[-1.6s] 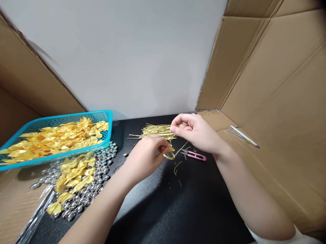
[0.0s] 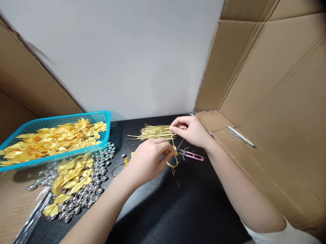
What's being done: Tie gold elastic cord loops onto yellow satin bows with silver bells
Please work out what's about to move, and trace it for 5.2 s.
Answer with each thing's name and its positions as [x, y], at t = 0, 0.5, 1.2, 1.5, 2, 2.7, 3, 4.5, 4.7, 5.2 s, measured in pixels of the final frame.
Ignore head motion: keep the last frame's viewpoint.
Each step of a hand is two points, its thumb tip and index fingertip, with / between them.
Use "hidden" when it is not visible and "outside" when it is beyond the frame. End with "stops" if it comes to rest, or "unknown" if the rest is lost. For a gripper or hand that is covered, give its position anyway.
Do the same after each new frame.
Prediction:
yellow satin bow with gold loop and bell: [172, 155] [155, 138] [152, 136] [152, 136] [160, 145] [161, 145] [161, 145] [164, 137] [165, 144] [161, 173]
needle with gold thread: [181, 143] [168, 136] [171, 140] [173, 129] [178, 121] [169, 147] [168, 149] hidden [213, 149] [169, 183]
left hand: [170, 151]/[173, 158] [156, 133]/[156, 135] [156, 131]/[154, 133] [154, 132]/[154, 134] [164, 141]/[162, 144] [166, 141]/[163, 146] [165, 140]/[164, 143] [160, 138]/[163, 136] [160, 145]/[162, 142] [167, 168]/[162, 167]
right hand: [171, 129]/[172, 132] [172, 137]/[174, 137] [174, 142]/[177, 144] [181, 125]/[183, 128] [185, 112]/[186, 110] [160, 137]/[162, 138] [158, 132]/[162, 133] unknown

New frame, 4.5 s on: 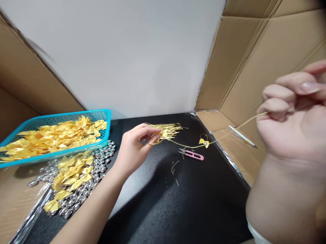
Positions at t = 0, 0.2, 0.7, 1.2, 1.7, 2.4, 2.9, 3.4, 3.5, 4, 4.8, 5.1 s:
yellow satin bow with gold loop and bell: [163, 136] [164, 142] [160, 171] [162, 172] [162, 174] [163, 175] [165, 179] [164, 175] [163, 174] stops
needle with gold thread: hidden [211, 149] [168, 182] [168, 180] [167, 179] [169, 183] [173, 177] [176, 177] [176, 177] [166, 176] [164, 178] [160, 190]
left hand: [160, 137]/[162, 135] [159, 144]/[161, 141] [165, 167]/[161, 166] [163, 175]/[164, 171] [163, 179]/[163, 177] [164, 178]/[163, 177] [166, 182]/[165, 183] [165, 176]/[163, 178] [164, 173]/[162, 177] [164, 174]/[163, 173] [163, 174]/[162, 177] [160, 171]/[159, 174]

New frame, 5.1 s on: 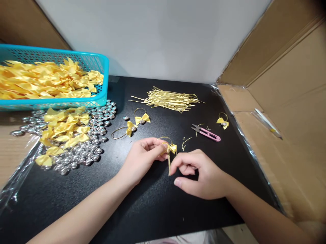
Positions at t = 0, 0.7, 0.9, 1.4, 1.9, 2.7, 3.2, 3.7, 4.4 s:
yellow satin bow with gold loop and bell: [171, 148] [167, 144] [167, 144] [166, 142] [163, 138] [157, 133] [164, 139] [171, 147] [169, 149]
needle with gold thread: [169, 165] [176, 144] [176, 145] [169, 155] [168, 170] [201, 141] [213, 133] [196, 152] [178, 155]
left hand: [171, 145]/[168, 148] [167, 141]/[164, 144] [168, 141]/[164, 145] [166, 140]/[163, 143] [164, 138]/[160, 141] [158, 132]/[155, 135] [164, 137]/[160, 141] [172, 148]/[168, 149] [172, 154]/[170, 154]
right hand: [176, 182]/[175, 180] [180, 153]/[179, 150] [176, 156]/[176, 150] [170, 166]/[172, 171] [180, 207]/[179, 214] [239, 153]/[239, 155] [274, 124]/[282, 127] [221, 129]/[238, 139] [184, 149]/[183, 153]

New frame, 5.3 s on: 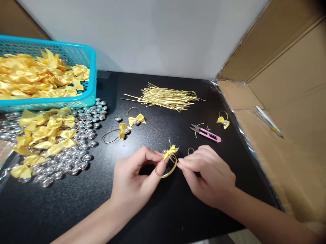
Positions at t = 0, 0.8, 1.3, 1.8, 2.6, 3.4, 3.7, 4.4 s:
left hand: [164, 163]/[162, 166] [165, 165]/[162, 169] [168, 167]/[164, 175] [173, 160]/[159, 168] [169, 162]/[157, 171] [167, 166]/[162, 175] [169, 167]/[167, 176] [170, 169]/[170, 179]

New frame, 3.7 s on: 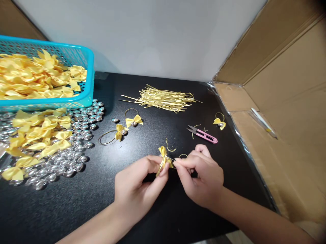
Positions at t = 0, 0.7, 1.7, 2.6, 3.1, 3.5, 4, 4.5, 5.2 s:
yellow satin bow with gold loop and bell: [165, 158] [165, 161] [160, 148] [168, 154] [170, 156] [169, 159] stops
needle with gold thread: [177, 159] [177, 158] [222, 149] [184, 160] [194, 140] [194, 141] [192, 145] [181, 162] [181, 159]
left hand: [166, 168]/[164, 177] [167, 170]/[167, 180] [165, 152]/[161, 148] [168, 161]/[168, 145] [167, 162]/[166, 152] [166, 164]/[166, 166] [165, 163]/[165, 164] [166, 164]/[164, 164] [165, 164]/[166, 167]
right hand: [178, 159]/[177, 168] [179, 161]/[177, 170] [246, 127]/[232, 140] [168, 157]/[171, 156] [171, 152]/[173, 159] [171, 154]/[173, 158] [186, 158]/[192, 160] [174, 154]/[174, 159] [174, 159]/[170, 154]

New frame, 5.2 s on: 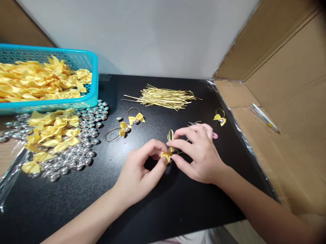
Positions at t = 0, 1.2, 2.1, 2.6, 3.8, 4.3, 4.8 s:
needle with gold thread: [181, 152] [193, 134] [193, 134] [192, 149] [196, 131] stops
right hand: [174, 152]/[171, 148] [172, 154]/[175, 160] [174, 152]/[175, 157] [175, 153]/[177, 151] [173, 154]/[175, 145] [170, 153]/[171, 156] [175, 146]/[176, 153]

